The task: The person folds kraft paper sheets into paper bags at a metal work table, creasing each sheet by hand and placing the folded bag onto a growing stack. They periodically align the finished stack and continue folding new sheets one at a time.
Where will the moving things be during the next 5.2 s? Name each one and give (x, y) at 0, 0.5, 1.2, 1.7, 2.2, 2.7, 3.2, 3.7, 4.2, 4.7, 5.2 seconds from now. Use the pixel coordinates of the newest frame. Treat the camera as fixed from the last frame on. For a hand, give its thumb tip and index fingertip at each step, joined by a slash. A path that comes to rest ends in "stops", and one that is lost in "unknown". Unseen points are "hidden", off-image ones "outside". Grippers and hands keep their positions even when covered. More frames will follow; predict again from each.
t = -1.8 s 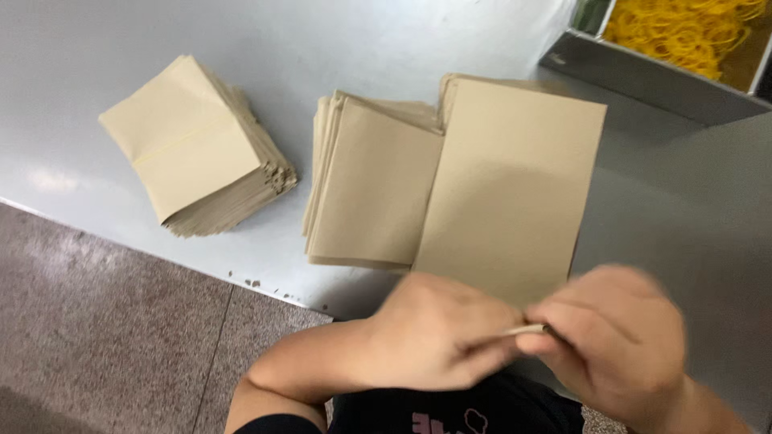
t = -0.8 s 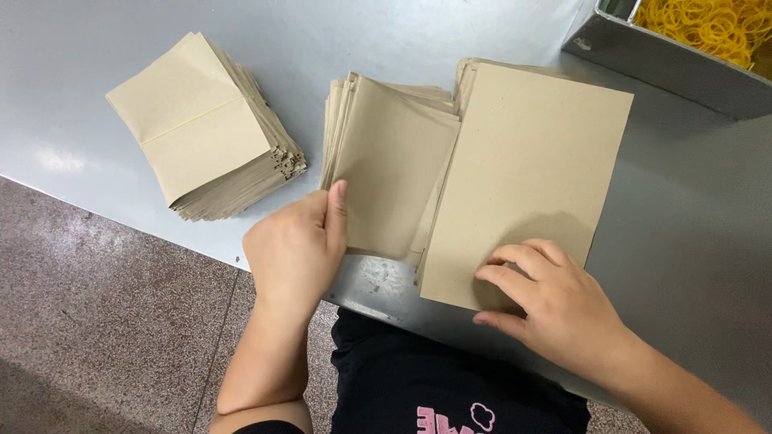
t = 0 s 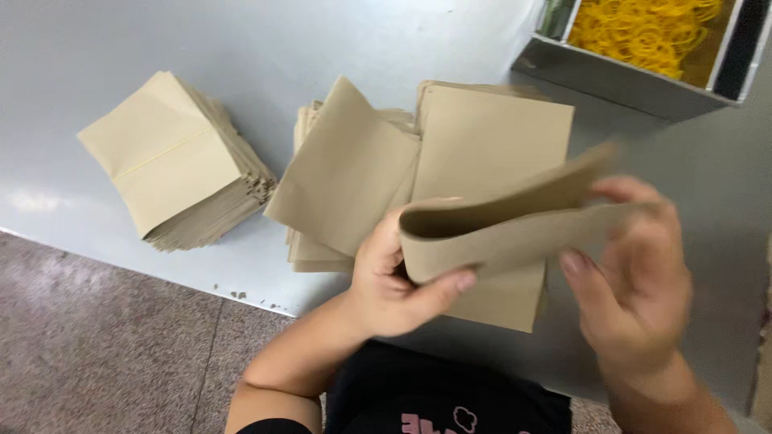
kraft paper sheet: (507, 235) (533, 238) (472, 241) (373, 214) (373, 214) (373, 214) (373, 214) hidden hidden hidden hidden
kraft paper sheet: (489, 169) (489, 169) (489, 169) (489, 169) (495, 262) (539, 260) (542, 317) (368, 209) (381, 210) stops
kraft paper sheet: hidden hidden hidden hidden (505, 202) (505, 202) (505, 202) (505, 202) (505, 202) (503, 217) (553, 273)
left hand: (471, 287)/(451, 219) (491, 252)/(487, 226) (393, 286)/(387, 296) (303, 240)/(270, 251) (497, 309)/(491, 247) (495, 276)/(482, 250) (512, 345)/(466, 347) (325, 252)/(314, 284) (352, 248)/(329, 228) (428, 279)/(397, 217) (510, 294)/(512, 234)
right hand: (578, 265)/(604, 208) (568, 247)/(565, 215) (561, 246)/(587, 228) (468, 320)/(468, 296) (581, 289)/(580, 280) (571, 253)/(552, 242) (569, 261)/(588, 271) (454, 327)/(460, 281) (461, 321)/(461, 289) (497, 312)/(493, 294) (590, 272)/(641, 196)

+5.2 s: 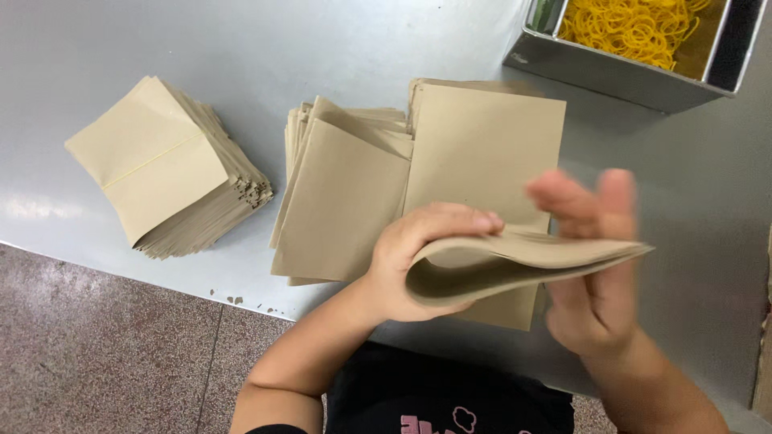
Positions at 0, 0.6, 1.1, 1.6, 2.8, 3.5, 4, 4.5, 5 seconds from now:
kraft paper sheet: (513, 265) (466, 287) (440, 242) (347, 212) (347, 212) (347, 212) (347, 212) (347, 212) hidden
kraft paper sheet: (480, 187) (480, 187) (480, 187) (480, 187) (474, 193) (514, 257) (493, 256) (500, 334) (341, 204)
left hand: (481, 288)/(479, 225) (481, 292)/(480, 285) (356, 296)/(360, 304) (279, 242)/(245, 244) (410, 306)/(406, 291) (478, 284)/(481, 245) (441, 264)/(444, 259) (453, 351)/(450, 341) (276, 257)/(270, 282)
right hand: (561, 264)/(611, 181) (497, 304)/(518, 275) (528, 237)/(563, 214) (444, 322)/(450, 294) (447, 315)/(438, 290) (544, 258)/(595, 193) (554, 272)/(562, 236) (524, 277)/(534, 281) (447, 325)/(453, 276)

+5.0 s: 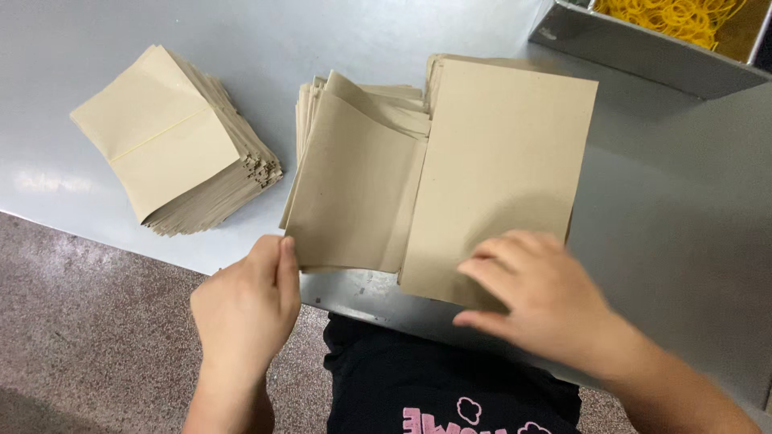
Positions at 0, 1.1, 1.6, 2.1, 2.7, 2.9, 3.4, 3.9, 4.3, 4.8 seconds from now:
kraft paper sheet: (497, 184) (502, 180) (519, 237) (512, 241) (496, 281) (367, 197) (364, 204) stops
kraft paper sheet: hidden hidden (502, 176) (502, 176) (502, 176) (502, 176) (502, 176) (437, 246) (536, 264) (502, 269)
left hand: (287, 240)/(281, 265) (445, 279)/(450, 256) (510, 265)/(479, 187) (459, 240)/(456, 233) (410, 307)/(410, 315) (310, 227)/(298, 264) (326, 247)/(297, 280) (459, 363)/(383, 196) (478, 285)/(476, 248) (459, 271)/(460, 252)
right hand: (462, 315)/(470, 265) (472, 290)/(467, 269) (597, 239)/(687, 148) (580, 239)/(588, 203) (576, 225)/(592, 224) (455, 302)/(466, 265) (450, 311)/(454, 277) (572, 345)/(565, 339) (586, 259)/(628, 189) (570, 259)/(578, 223)

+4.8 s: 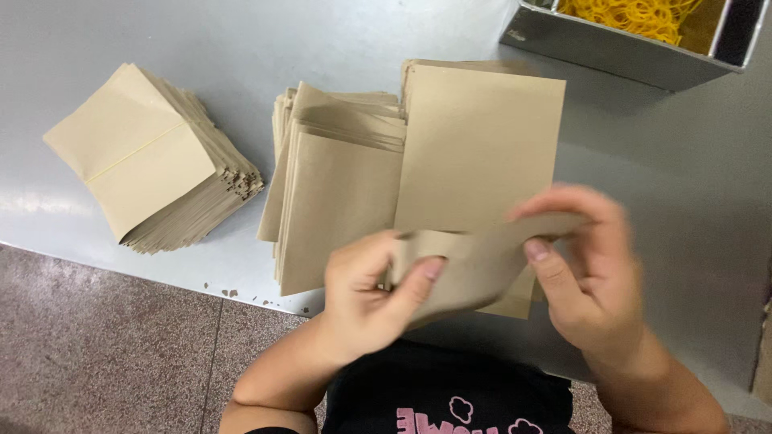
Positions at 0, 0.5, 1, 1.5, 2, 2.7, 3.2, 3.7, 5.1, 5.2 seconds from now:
kraft paper sheet: (476, 265) (494, 313) (341, 204) (341, 204) (341, 204) (341, 204) (341, 204) (341, 204) hidden hidden
kraft paper sheet: (478, 181) (478, 181) (478, 181) (478, 181) (474, 180) (502, 228) (475, 239) (472, 289) (344, 234) (317, 212)
left hand: (437, 270)/(436, 252) (426, 334)/(420, 327) (302, 241)/(271, 201) (416, 308)/(427, 266) (421, 292)/(424, 274) (477, 243)/(455, 201) (464, 261)/(445, 231) (471, 304)/(462, 299) (296, 262)/(286, 246) (287, 241)/(253, 203)
right hand: (543, 252)/(550, 217) (548, 245)/(565, 256) (446, 314)/(442, 271) (449, 318)/(444, 274) (457, 307)/(454, 280) (550, 235)/(549, 187) (535, 240)/(512, 230) (488, 299)/(506, 249) (457, 274)/(476, 215) (435, 317)/(428, 250)

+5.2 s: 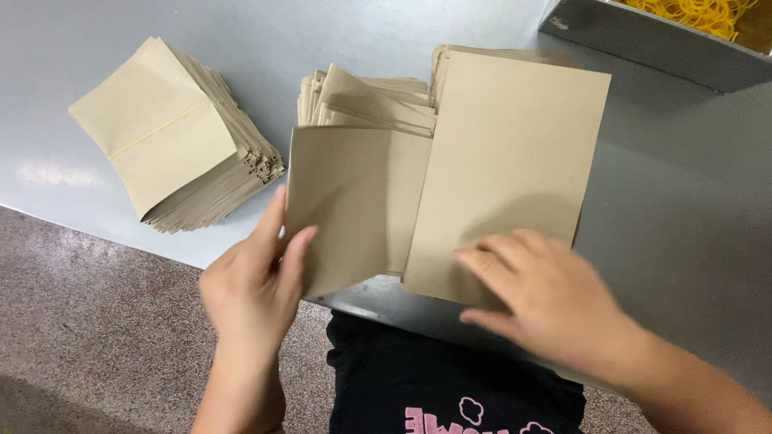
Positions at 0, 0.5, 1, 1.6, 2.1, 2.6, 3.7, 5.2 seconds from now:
kraft paper sheet: (341, 205) (366, 191) (366, 191) (366, 191) (366, 191) hidden hidden hidden
kraft paper sheet: (507, 178) (508, 178) (489, 250) (519, 233) (521, 333) (381, 200) (363, 195) (363, 195)
kraft paper sheet: hidden hidden (526, 177) (526, 177) (526, 177) (526, 177) (513, 181) (529, 253)
left hand: (309, 232)/(277, 192) (400, 254)/(394, 236) (483, 279)/(481, 233) (469, 237)/(469, 215) (509, 330)/(488, 331) (294, 262)/(294, 301) (432, 297)/(427, 285) (475, 250)/(472, 206)
right hand: (456, 319)/(453, 250) (486, 292)/(483, 279) (600, 255)/(624, 229) (580, 232)/(567, 191) (550, 287)/(560, 292) (502, 270)/(528, 230) (473, 309)/(470, 277) (573, 261)/(589, 236)

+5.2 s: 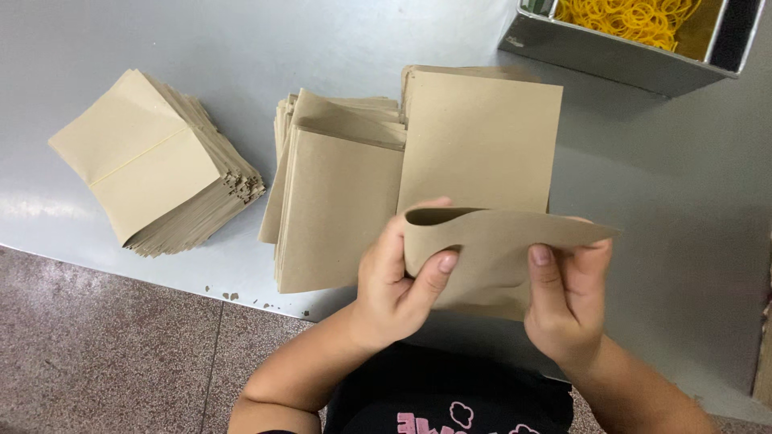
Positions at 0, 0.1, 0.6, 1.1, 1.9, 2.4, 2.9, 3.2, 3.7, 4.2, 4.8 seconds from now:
kraft paper sheet: (495, 253) (490, 250) (487, 314) (323, 195) (341, 205) stops
kraft paper sheet: (478, 175) (478, 175) (478, 175) (478, 175) (478, 175) (478, 175) (478, 175) (478, 175) (478, 175) (450, 218) (481, 248)
left hand: (443, 253)/(438, 213) (447, 250)/(451, 231) (478, 310)/(458, 319) (280, 254)/(274, 219) (420, 302)/(425, 276) (411, 299)/(410, 286) (410, 306)/(415, 284) (402, 301)/(404, 286) (403, 301)/(410, 276) (471, 296)/(449, 216) (477, 267)/(426, 205)
right hand: (538, 259)/(551, 235) (531, 254)/(548, 226) (495, 275)/(509, 275) (460, 301)/(480, 274) (454, 313)/(445, 278) (455, 313)/(443, 276) (452, 310)/(444, 277) (456, 313)/(444, 278) (451, 320)/(440, 273) (519, 313)/(521, 292) (512, 254)/(526, 208)

